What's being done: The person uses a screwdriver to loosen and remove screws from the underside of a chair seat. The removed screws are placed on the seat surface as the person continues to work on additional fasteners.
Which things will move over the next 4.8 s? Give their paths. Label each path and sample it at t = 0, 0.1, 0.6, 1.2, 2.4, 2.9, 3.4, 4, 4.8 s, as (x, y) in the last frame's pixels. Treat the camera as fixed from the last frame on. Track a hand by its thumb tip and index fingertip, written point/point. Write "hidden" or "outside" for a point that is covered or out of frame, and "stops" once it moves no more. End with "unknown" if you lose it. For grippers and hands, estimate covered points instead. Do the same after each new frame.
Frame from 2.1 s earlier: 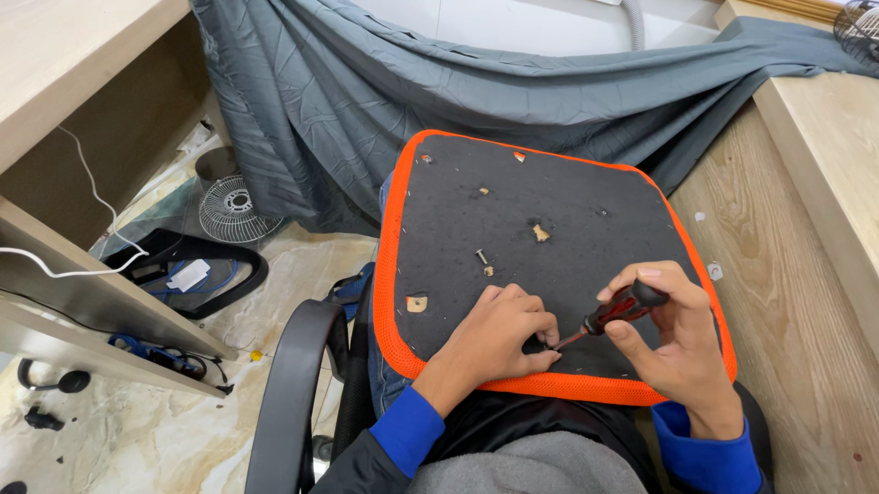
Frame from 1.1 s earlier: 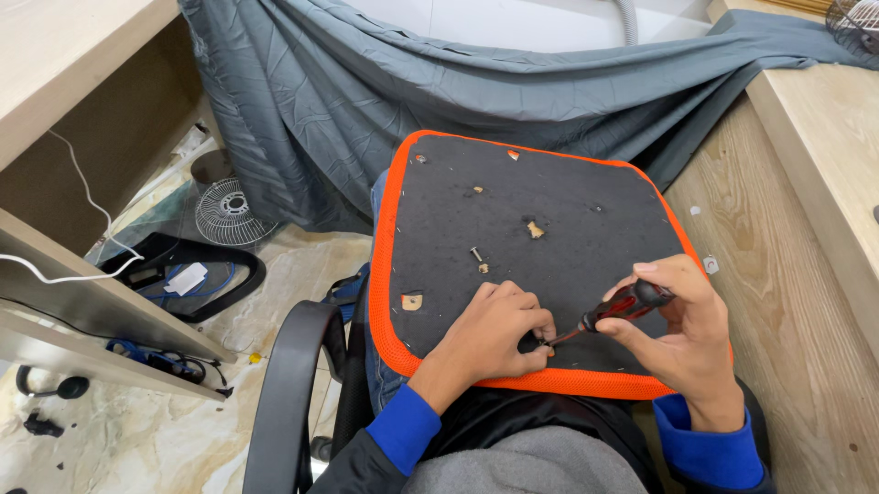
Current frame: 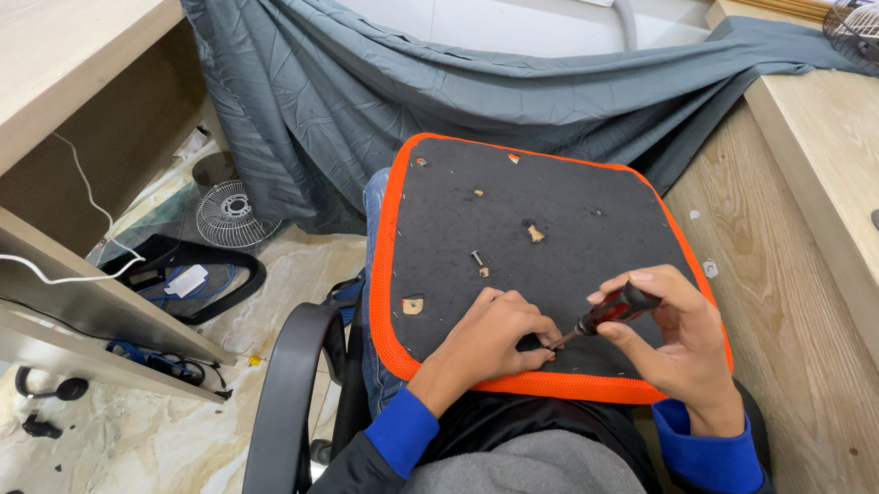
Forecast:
left hand: (549, 358)/(554, 345) (550, 358)/(555, 344) (548, 358)/(555, 345) (547, 361)/(551, 345) (548, 358)/(552, 345) (549, 360)/(553, 346) (543, 359)/(553, 346) (549, 338)/(546, 303) (552, 342)/(547, 305)

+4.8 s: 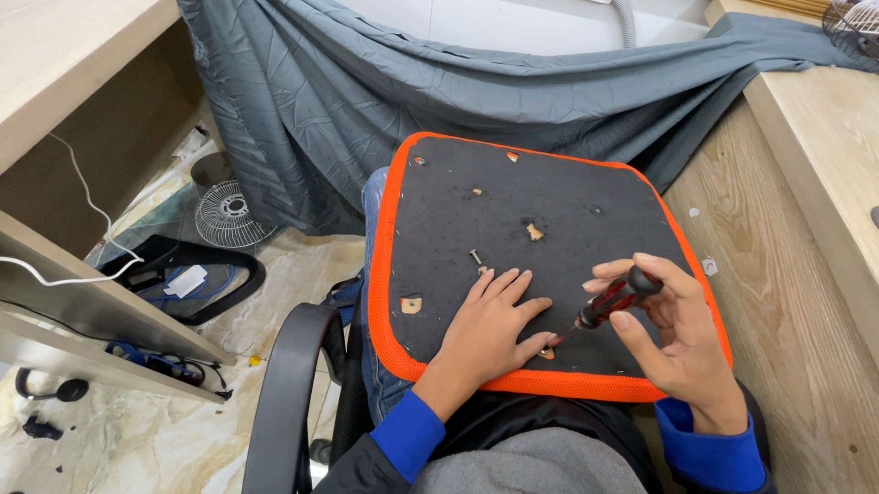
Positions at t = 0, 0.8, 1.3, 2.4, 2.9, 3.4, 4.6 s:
left hand: (552, 341)/(546, 304) (553, 342)/(548, 304) (540, 315)/(530, 263) (545, 317)/(524, 270) stops

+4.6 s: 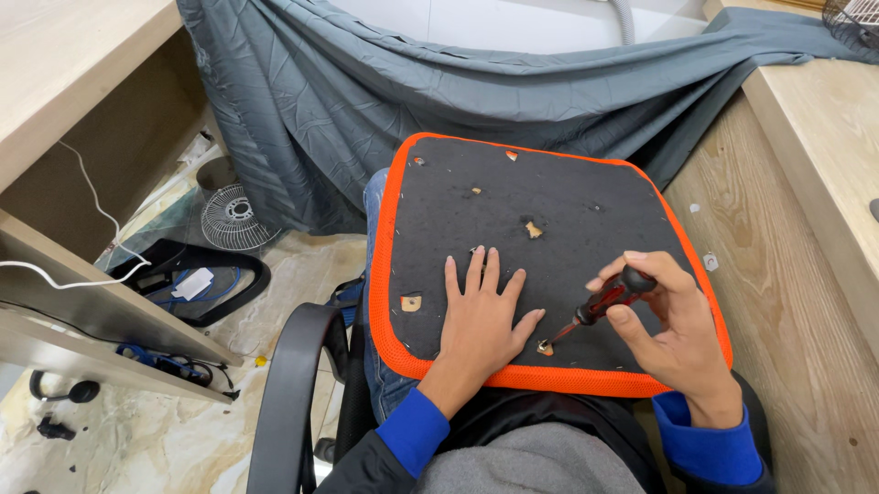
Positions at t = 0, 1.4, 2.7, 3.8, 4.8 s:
left hand: (538, 314)/(517, 269) (540, 321)/(516, 272) (547, 334)/(528, 278) (584, 338)/(584, 312) (574, 334)/(578, 319)
right hand: (607, 312)/(629, 257) (599, 315)/(618, 259) (596, 320)/(612, 271) (605, 302)/(637, 245) (621, 315)/(645, 257)

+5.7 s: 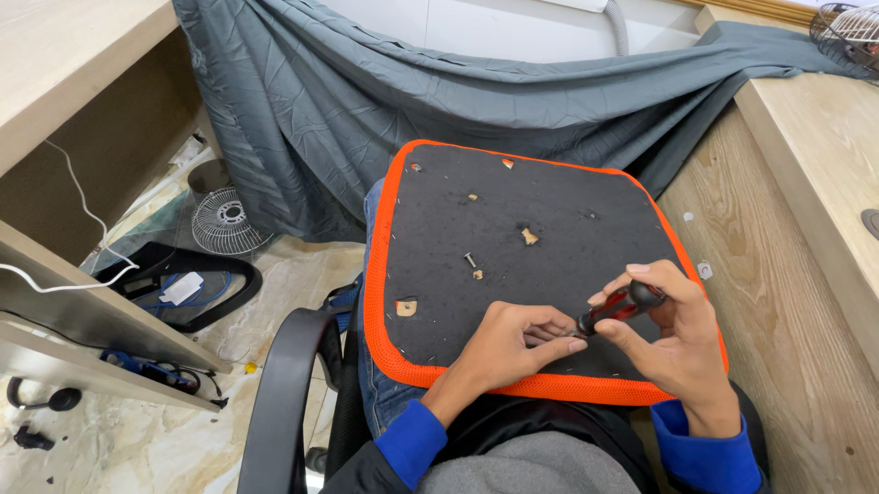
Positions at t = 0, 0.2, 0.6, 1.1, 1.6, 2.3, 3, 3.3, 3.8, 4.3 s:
red and black screwdriver: (608, 310) (605, 312) (608, 307) (607, 315) (607, 310) (608, 307) (648, 264) (609, 283) (597, 289) (602, 283)
left hand: (577, 345)/(575, 331) (578, 346)/(578, 332) (542, 357)/(545, 290) (533, 341)/(525, 290) (534, 342)/(525, 291) (534, 343)/(525, 292) (539, 360)/(531, 343) (543, 357)/(538, 343) (536, 359)/(527, 337) (548, 348)/(532, 335)
right hand: (599, 325)/(630, 265) (609, 329)/(633, 272) (616, 321)/(641, 262) (606, 323)/(630, 266) (614, 323)/(638, 261) (609, 317)/(639, 256) (665, 252)/(673, 228) (620, 259)/(641, 234) (599, 264)/(613, 242) (608, 262)/(626, 239)

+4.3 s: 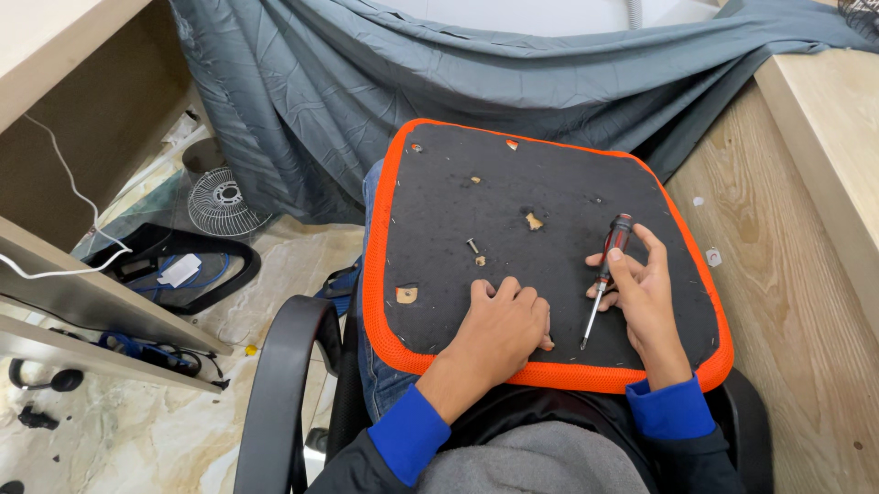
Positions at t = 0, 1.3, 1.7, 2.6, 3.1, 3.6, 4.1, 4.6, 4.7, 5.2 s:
red and black screwdriver: (607, 272) (629, 261) (627, 272) (680, 259) (679, 285) (678, 278) (719, 252) (711, 254) stops
black chair seat with orange edge: (543, 254) (543, 254) (543, 254) (534, 254) (523, 264) (516, 262) (527, 261) stops
silver screw: hidden (518, 273) (508, 271) (487, 267) stops
left hand: (551, 337)/(534, 324) (517, 263)/(515, 259) (496, 256)/(494, 251) (443, 215)/(361, 180) (427, 217)/(356, 204) (487, 249)/(497, 194) (608, 309)/(612, 277) stops
right hand: (615, 251)/(633, 228) (633, 249)/(664, 225) (629, 251)/(636, 235) (651, 241)/(658, 245) (653, 267)/(668, 273) (652, 257)/(671, 265) (718, 242)/(714, 221) (723, 242)/(762, 214) stops

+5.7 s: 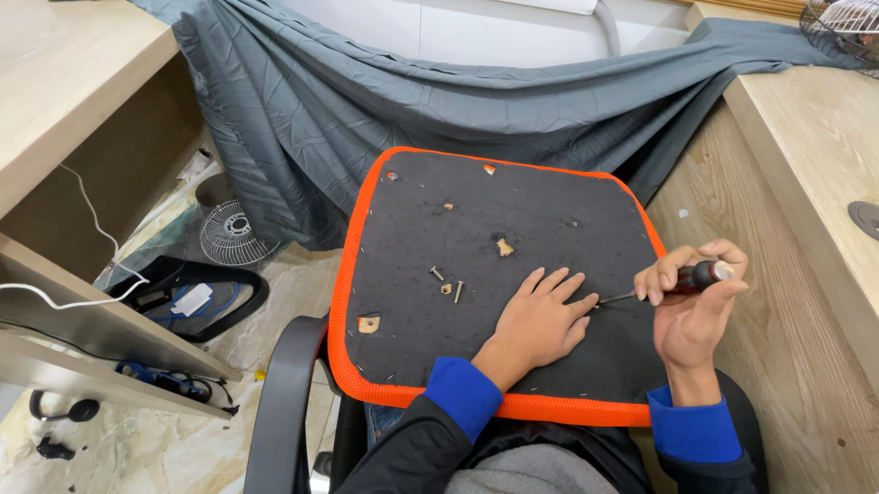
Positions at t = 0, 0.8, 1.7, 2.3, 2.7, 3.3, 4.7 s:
right hand: (741, 284)/(698, 258) (738, 289)/(690, 266) (743, 287)/(689, 272) (762, 290)/(694, 279) (756, 289)/(692, 271) (756, 287)/(687, 281) (768, 290)/(697, 281)

